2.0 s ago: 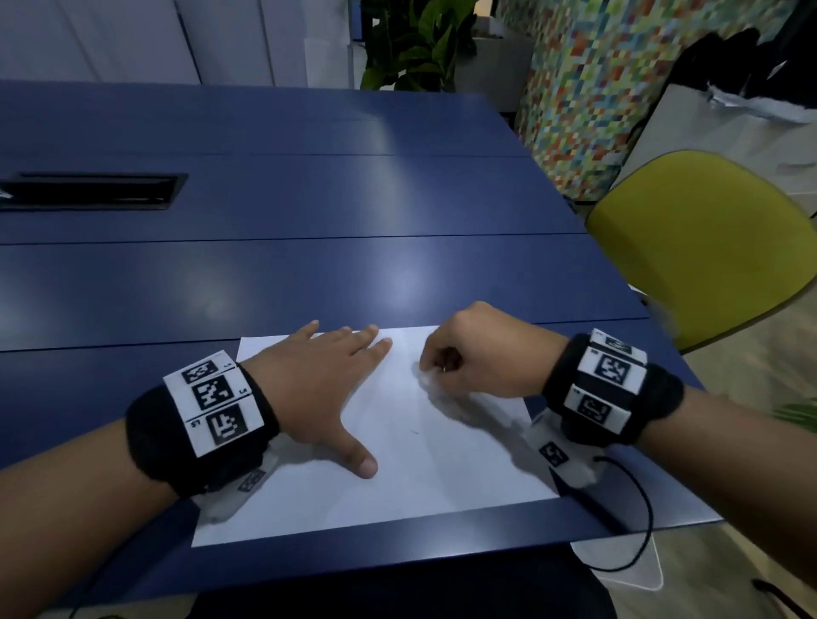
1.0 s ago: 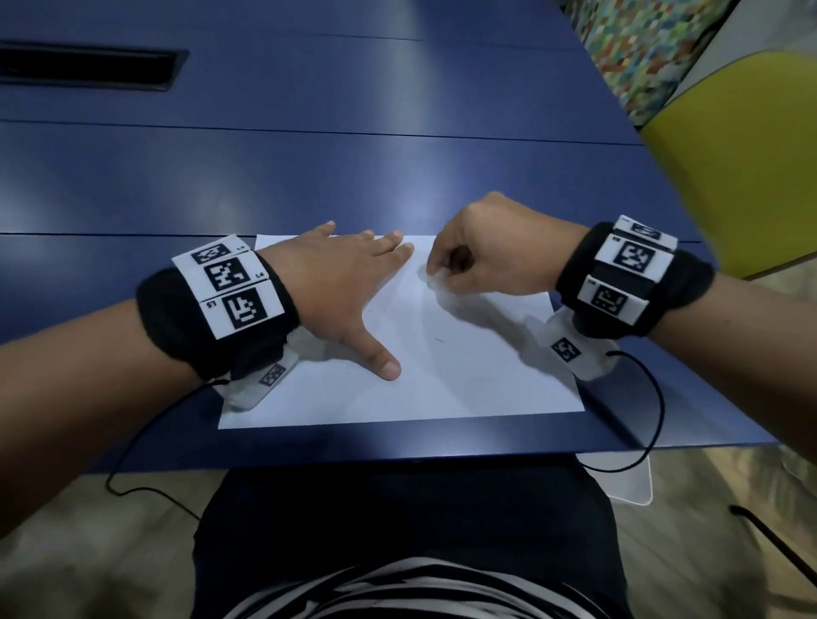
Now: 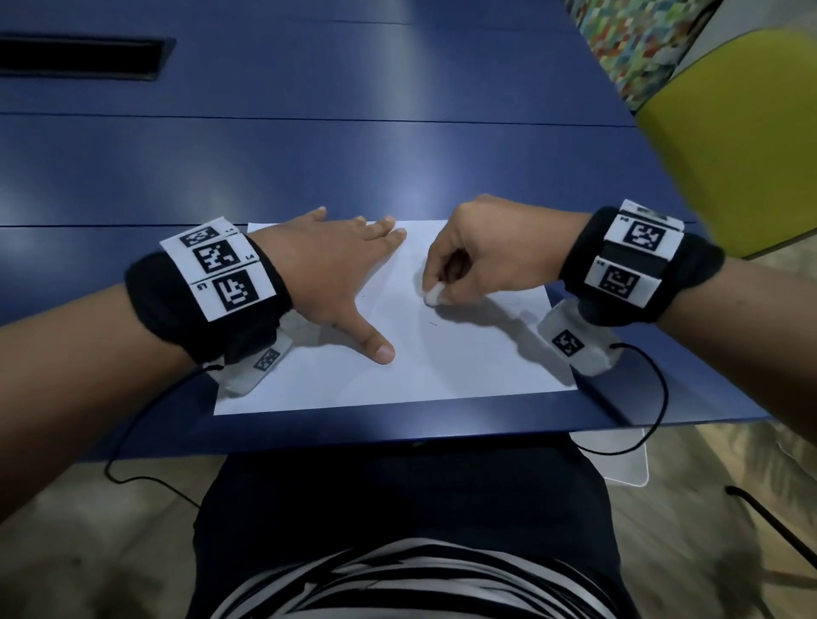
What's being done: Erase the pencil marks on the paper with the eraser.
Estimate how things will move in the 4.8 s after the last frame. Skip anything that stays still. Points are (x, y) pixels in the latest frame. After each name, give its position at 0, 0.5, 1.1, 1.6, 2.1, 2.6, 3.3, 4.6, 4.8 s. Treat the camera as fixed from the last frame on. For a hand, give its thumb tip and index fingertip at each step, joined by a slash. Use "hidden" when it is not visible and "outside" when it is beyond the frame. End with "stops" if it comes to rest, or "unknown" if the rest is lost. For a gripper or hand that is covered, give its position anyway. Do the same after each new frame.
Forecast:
white paper sheet: (391, 310) (392, 311) (379, 352) (382, 352) (380, 353) (379, 332) (364, 339) (380, 330) (389, 330)
small white eraser: (433, 297) (444, 313) (468, 298) (447, 277) (428, 325) (485, 315) (429, 323) (474, 302) (482, 316)
left hand: (393, 359)/(399, 230) (397, 359)/(398, 228) (394, 353)/(413, 237) (396, 353)/(409, 232) (396, 353)/(408, 233) (363, 331)/(377, 193) (399, 397)/(417, 265) (424, 384)/(397, 268) (436, 348)/(383, 280)
right hand: (437, 292)/(430, 287) (456, 305)/(446, 303) (476, 296)/(469, 297) (455, 276)/(454, 284) (439, 320)/(448, 327) (489, 311)/(489, 315) (436, 323)/(443, 331) (481, 299)/(473, 301) (485, 313)/(484, 315)

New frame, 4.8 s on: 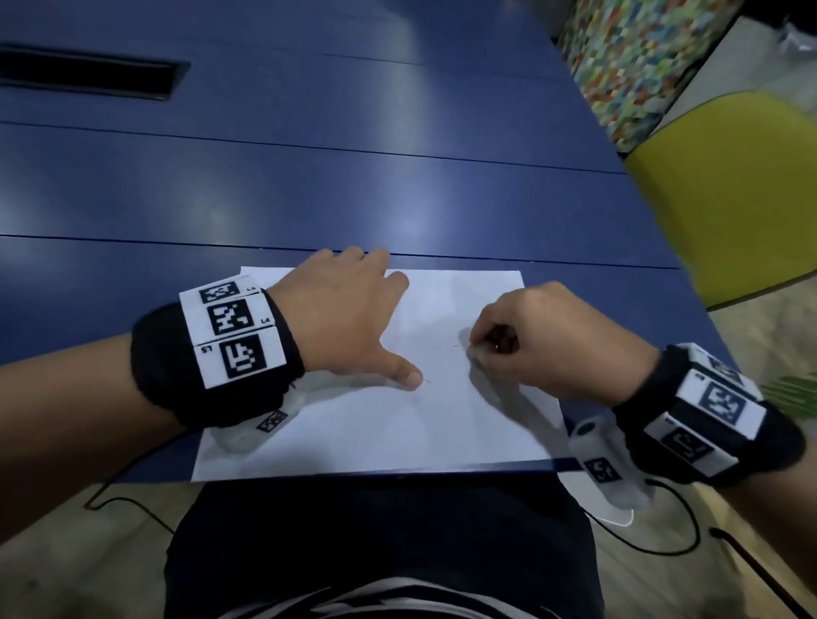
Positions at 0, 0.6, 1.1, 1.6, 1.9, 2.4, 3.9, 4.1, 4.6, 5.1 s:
white paper sheet: (382, 361) (383, 366) (383, 367) (381, 366) (392, 348) (401, 335) (389, 337) (389, 338) (393, 337) (395, 338)
small white eraser: (474, 351) (459, 308) (459, 321) (491, 295) (507, 366) (490, 387) (447, 373) (451, 375) (507, 385) (460, 380)
left hand: (427, 382)/(378, 310) (416, 385)/(417, 275) (415, 386)/(416, 278) (411, 388)/(415, 279) (406, 365)/(440, 268) (353, 363)/(373, 290) (400, 426)/(442, 303) (399, 427)/(442, 304) (432, 406)/(467, 289) (428, 421)/(455, 282)
right hand: (477, 348)/(475, 350) (473, 304)/(468, 313) (471, 316)/(462, 319) (499, 298)/(490, 288) (511, 368)/(502, 362) (491, 388)/(493, 384) (454, 369)/(453, 371) (456, 370)/(458, 375) (510, 393)/(505, 380) (464, 376)/(457, 377)

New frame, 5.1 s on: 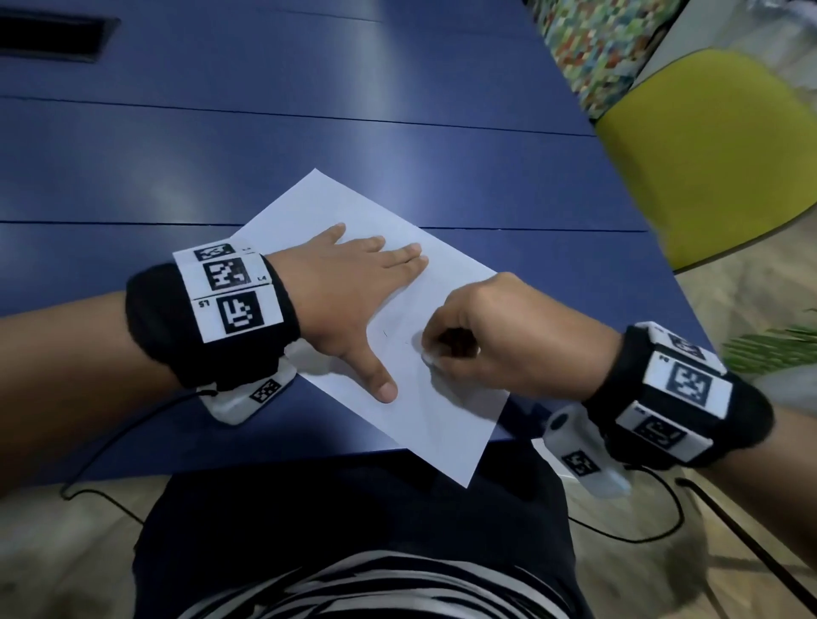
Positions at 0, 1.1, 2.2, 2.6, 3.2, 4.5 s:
small white eraser: (428, 354) (447, 323) (451, 341) (426, 350) (467, 315) (436, 333)
left hand: (396, 397)/(421, 254) (395, 397)/(422, 254) (373, 412)/(426, 265) (371, 414)/(422, 266) (361, 414)/(423, 267) (371, 423)/(419, 269)
right hand: (430, 349)/(425, 351) (459, 322)/(450, 325) (460, 341)/(450, 340) (436, 351)/(439, 357) (472, 322)/(456, 314) (440, 335)/(443, 343)

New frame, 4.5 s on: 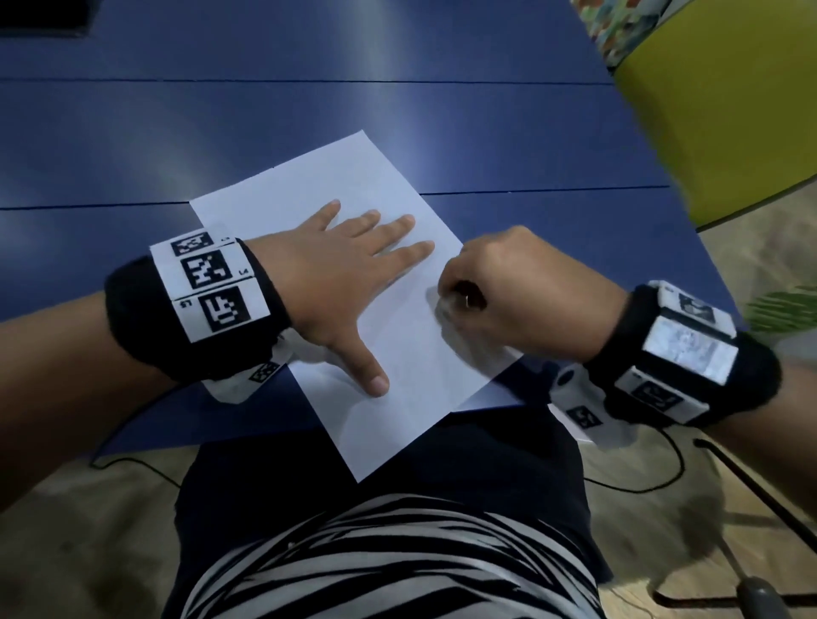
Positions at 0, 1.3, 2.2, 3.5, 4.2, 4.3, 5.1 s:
small white eraser: (446, 301) (460, 324) (447, 310) (448, 350) (432, 340) (453, 313) (454, 327)
left hand: (384, 392)/(427, 236) (385, 392)/(442, 249) (390, 390)/(434, 239) (388, 394)/(448, 253) (391, 393)/(448, 252) (392, 392)/(448, 251) (398, 385)/(448, 222)
right hand: (450, 302)/(453, 311) (468, 326)/(470, 334) (457, 311)/(460, 320) (451, 348)/(456, 357) (440, 337)/(444, 349) (464, 310)/(467, 323) (454, 326)/(449, 330)

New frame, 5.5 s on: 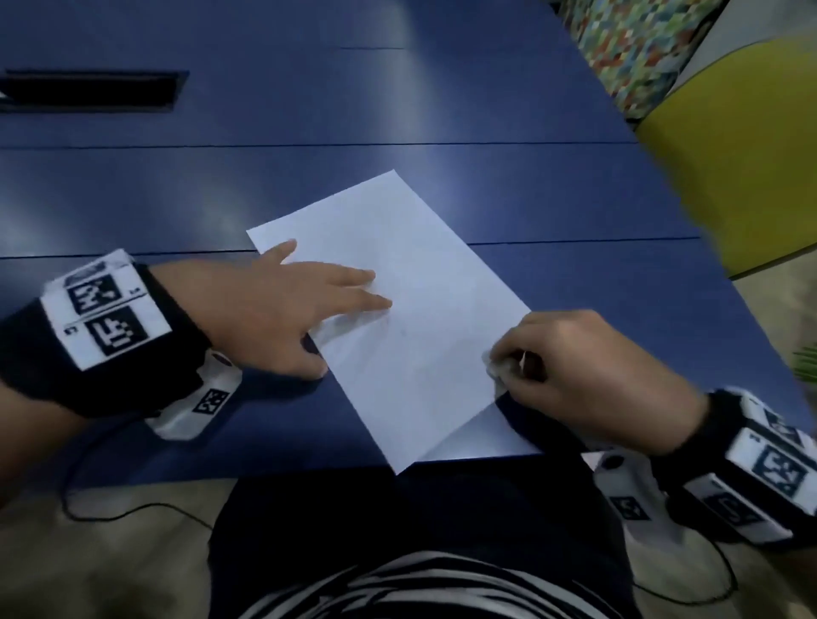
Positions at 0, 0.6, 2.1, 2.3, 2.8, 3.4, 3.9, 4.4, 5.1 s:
small white eraser: (498, 368) (465, 347) (434, 335) (418, 348) (446, 326) (451, 333) (446, 328) (474, 312) (472, 326)
left hand: (329, 368)/(391, 296) (383, 368)/(424, 272) (392, 359)/(431, 267) (390, 361)/(428, 270) (389, 361)/(429, 271) (390, 363)/(429, 271) (390, 361)/(428, 273) (424, 374)/(460, 269) (420, 376)/(459, 270)
right hand: (505, 367)/(492, 371) (474, 346)/(463, 344) (443, 337)/(453, 338) (427, 349)/(443, 354) (450, 324)/(454, 325) (463, 328)/(455, 330) (456, 327)/(454, 329) (476, 313)/(472, 312) (485, 326)/(482, 330)

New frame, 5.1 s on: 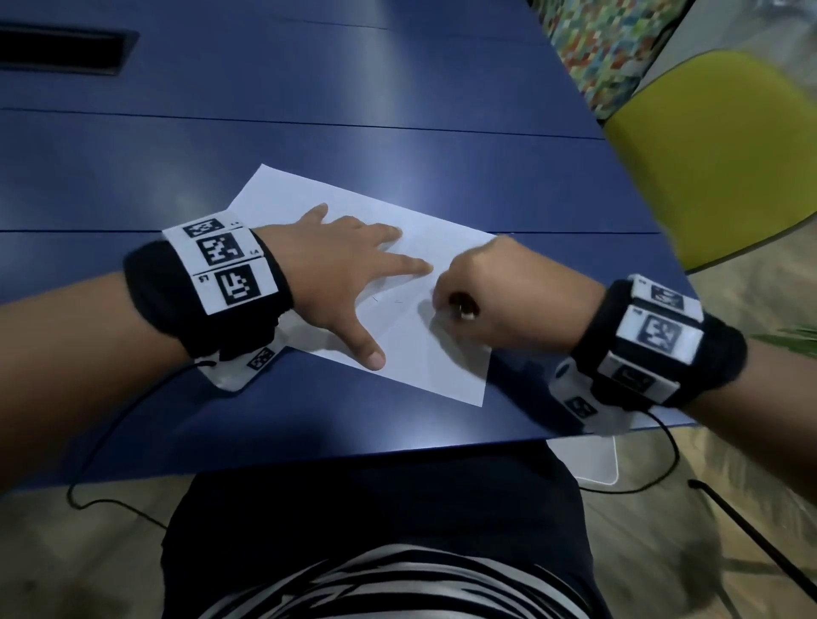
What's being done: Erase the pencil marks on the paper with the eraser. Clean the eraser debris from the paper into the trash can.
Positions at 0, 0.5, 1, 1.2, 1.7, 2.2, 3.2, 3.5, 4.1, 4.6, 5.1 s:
white paper sheet: (354, 283) (354, 284) (355, 284) (355, 284) (350, 287) (350, 292) (353, 292) (352, 291) (348, 291) (347, 301) (335, 298)
small white eraser: (442, 314) (460, 293) (453, 328) (478, 289) (488, 310) (464, 304) (470, 328) (470, 313) (509, 264) (533, 297) (459, 331)
left hand: (388, 364)/(430, 257) (387, 366)/(430, 257) (387, 366)/(432, 257) (389, 365)/(431, 256) (370, 374)/(429, 265) (407, 376)/(448, 253) (407, 378)/(449, 252) (409, 377)/(432, 235) (395, 377)/(427, 238) (354, 354)/(424, 202) (351, 419)/(412, 281)
right hand: (454, 314)/(452, 318) (469, 294)/(462, 297) (465, 335)/(463, 339) (486, 289)/(476, 294) (491, 308)/(487, 311) (472, 301)/(468, 307) (478, 325)/(485, 333) (481, 309)/(479, 314) (513, 266)/(508, 264) (529, 298)/(538, 299) (467, 327)/(464, 337)

